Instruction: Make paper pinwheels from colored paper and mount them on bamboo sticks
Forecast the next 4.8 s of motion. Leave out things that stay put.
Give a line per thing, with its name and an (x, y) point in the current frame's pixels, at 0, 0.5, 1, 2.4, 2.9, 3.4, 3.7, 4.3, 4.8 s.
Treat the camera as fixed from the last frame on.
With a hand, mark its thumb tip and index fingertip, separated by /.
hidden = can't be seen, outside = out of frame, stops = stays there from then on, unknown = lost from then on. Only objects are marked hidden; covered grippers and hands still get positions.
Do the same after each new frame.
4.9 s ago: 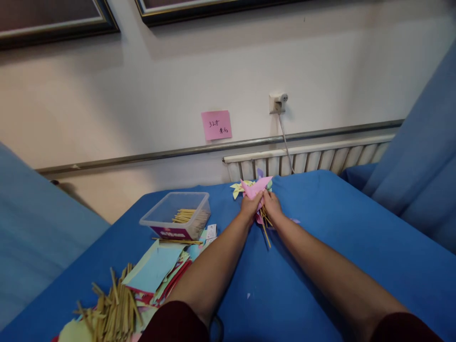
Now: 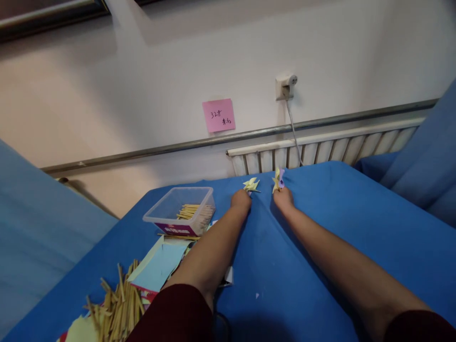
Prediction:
bunch of yellow and purple paper pinwheels: (278, 182) (256, 191) outside hidden hidden hidden hidden hidden hidden
left hand: (254, 199)/(252, 197) (270, 203)/(265, 202) outside unknown
right hand: (276, 189)/(272, 189) (269, 202)/(266, 195) outside outside outside outside (325, 274)/(320, 249) unknown

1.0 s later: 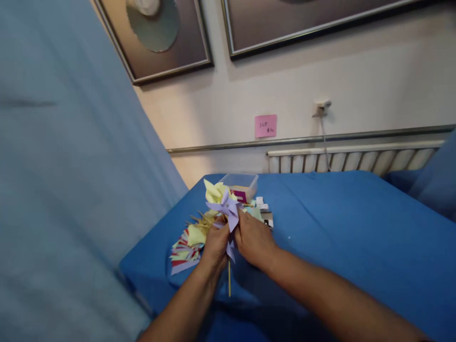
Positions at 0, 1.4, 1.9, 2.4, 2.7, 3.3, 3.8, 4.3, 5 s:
right hand: (237, 226)/(234, 213) (257, 274)/(249, 275) (257, 273)/(245, 275) (331, 254)/(319, 254) (334, 229)/(333, 218) (395, 148)/(356, 172) (351, 156)/(337, 174) (347, 156)/(335, 175) (293, 196)/(294, 197)

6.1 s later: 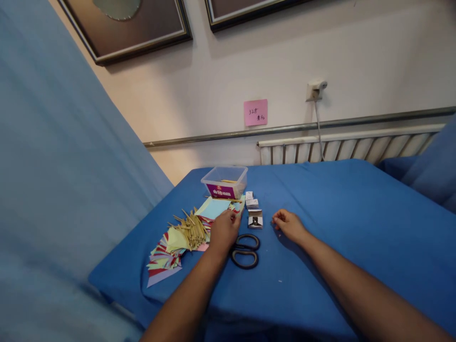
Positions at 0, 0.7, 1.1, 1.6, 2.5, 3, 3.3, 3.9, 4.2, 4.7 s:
light green square paper sheet: (238, 208) (265, 173) (292, 187) (290, 201) (287, 196) (275, 188) (275, 193) (277, 191) (276, 191) (281, 200)
left hand: (239, 215)/(238, 223) (266, 191)/(267, 190) (282, 213)/(290, 209) (279, 213)/(286, 209) (272, 208)/(274, 207) (264, 197)/(260, 199) (265, 198)/(262, 200) (264, 195)/(259, 201) (265, 196)/(261, 189) (270, 202)/(266, 205)
right hand: (274, 219)/(274, 220) (298, 193)/(277, 198) (297, 191)/(295, 188) (289, 203)/(288, 196) (289, 202)/(290, 194) (295, 200)/(295, 187) (292, 205)/(293, 204) (293, 198)/(299, 199) (291, 199)/(294, 189) (289, 200)/(289, 200)

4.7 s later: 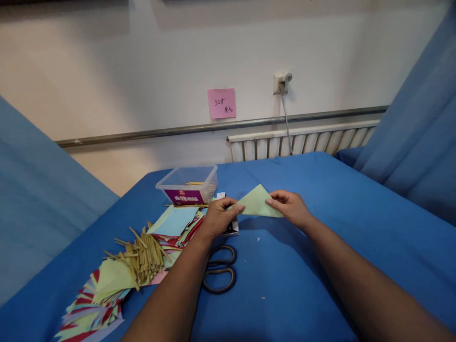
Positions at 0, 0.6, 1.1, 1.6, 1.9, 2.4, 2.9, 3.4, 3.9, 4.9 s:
light green square paper sheet: (257, 202) (253, 212) (254, 216) (254, 217) (258, 221) (260, 210) (259, 204) (260, 203) (255, 207) (244, 197)
left hand: (245, 207)/(241, 212) (249, 207)/(248, 212) (251, 209)/(247, 215) (251, 210)/(247, 216) (253, 212)/(249, 219) (250, 206)/(244, 209) (257, 207)/(254, 206) (233, 196)/(232, 204) (252, 205)/(248, 201) (226, 196)/(227, 198)
right hand: (266, 202)/(265, 201) (261, 209)/(261, 215) (261, 210)/(263, 217) (261, 210)/(263, 218) (260, 212)/(260, 215) (269, 199)/(269, 204) (273, 197)/(272, 198) (274, 196)/(274, 198) (269, 200)/(268, 201) (248, 220)/(252, 218)

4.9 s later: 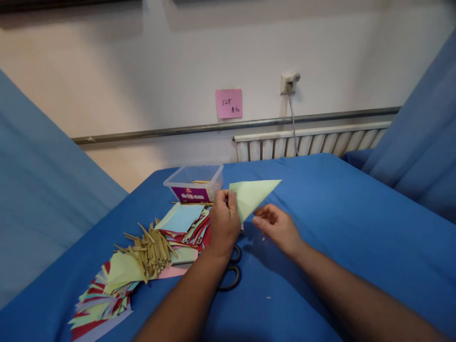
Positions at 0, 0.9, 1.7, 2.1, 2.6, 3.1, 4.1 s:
light green square paper sheet: (250, 196) (254, 200) (259, 206) (260, 210) (260, 194) (265, 193) (252, 191)
left hand: (232, 193)/(233, 196) (237, 196)/(235, 196) (245, 198)/(244, 201) (251, 203)/(251, 204) (269, 206)/(264, 212) (228, 190)/(224, 195) (250, 201)/(246, 205)
right hand: (254, 218)/(258, 217) (301, 182)/(290, 195) (276, 193)/(274, 193) (265, 204)/(271, 213) (274, 194)/(275, 201) (278, 191)/(279, 199) (287, 189)/(280, 193)

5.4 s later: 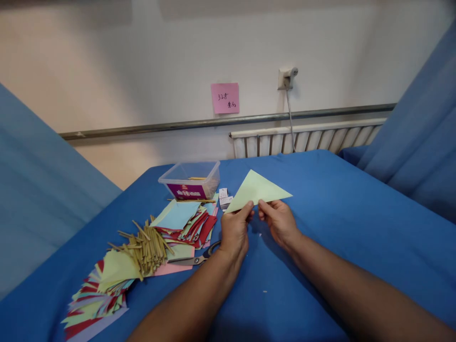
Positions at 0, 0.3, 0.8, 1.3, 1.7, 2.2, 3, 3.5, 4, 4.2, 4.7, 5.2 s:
light green square paper sheet: (255, 191) (278, 179) (253, 191) (256, 191) (272, 180) (256, 196) (256, 196) (255, 195) (253, 197) (249, 198) (257, 206) (252, 199)
left hand: (254, 202)/(249, 200) (231, 191)/(226, 194) (253, 201)/(248, 201) (256, 202)/(250, 202) (248, 199)/(241, 199) (247, 194)/(252, 197) (244, 194)/(255, 196) (243, 192)/(257, 197) (254, 203)/(257, 199) (256, 208)/(253, 201) (249, 207)/(248, 202) (250, 202)/(242, 194)
right hand: (259, 200)/(260, 206) (278, 188)/(280, 194) (273, 191)/(276, 200) (261, 199)/(265, 207) (275, 189)/(279, 197) (264, 199)/(267, 208) (267, 196)/(267, 204) (268, 196)/(266, 204) (265, 198)/(264, 206) (268, 195)/(260, 200) (264, 206)/(261, 199) (262, 200)/(260, 195)

